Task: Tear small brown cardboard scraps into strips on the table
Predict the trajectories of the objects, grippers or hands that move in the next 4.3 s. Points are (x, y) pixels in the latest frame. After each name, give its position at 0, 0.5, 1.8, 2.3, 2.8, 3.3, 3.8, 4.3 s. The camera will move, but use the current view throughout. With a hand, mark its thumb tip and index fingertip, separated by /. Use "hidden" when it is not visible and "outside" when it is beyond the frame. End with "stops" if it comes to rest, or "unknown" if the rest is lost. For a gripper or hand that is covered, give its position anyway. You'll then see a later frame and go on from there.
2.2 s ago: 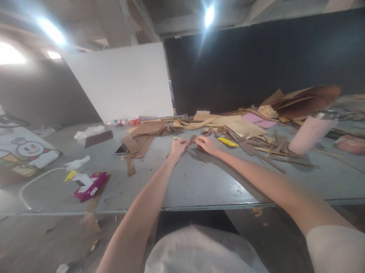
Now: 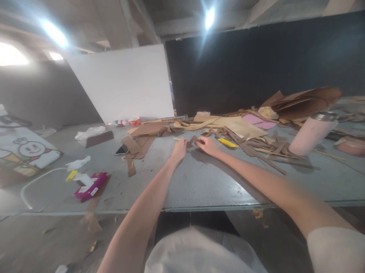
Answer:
left hand: (186, 141)/(188, 144) (193, 146)/(194, 142) stops

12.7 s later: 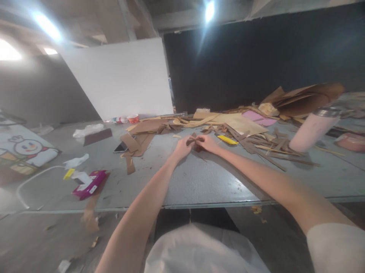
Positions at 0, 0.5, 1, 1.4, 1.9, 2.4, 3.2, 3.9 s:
left hand: (192, 144)/(195, 141) (193, 144)/(194, 141) (193, 144)/(193, 140) (192, 143)/(192, 140) (190, 141)/(191, 134) (191, 142)/(193, 137) (192, 143)/(196, 139) (193, 143)/(194, 143)

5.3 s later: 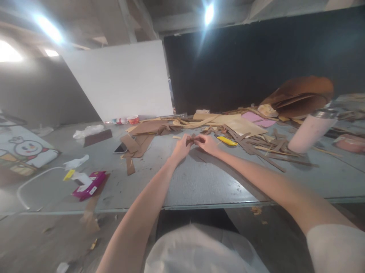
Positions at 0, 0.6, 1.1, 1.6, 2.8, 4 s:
right hand: (194, 141)/(193, 142) (196, 140)/(199, 141) (194, 141)/(200, 144) (195, 138)/(193, 138) (195, 140)/(195, 141) (195, 140)/(193, 138)

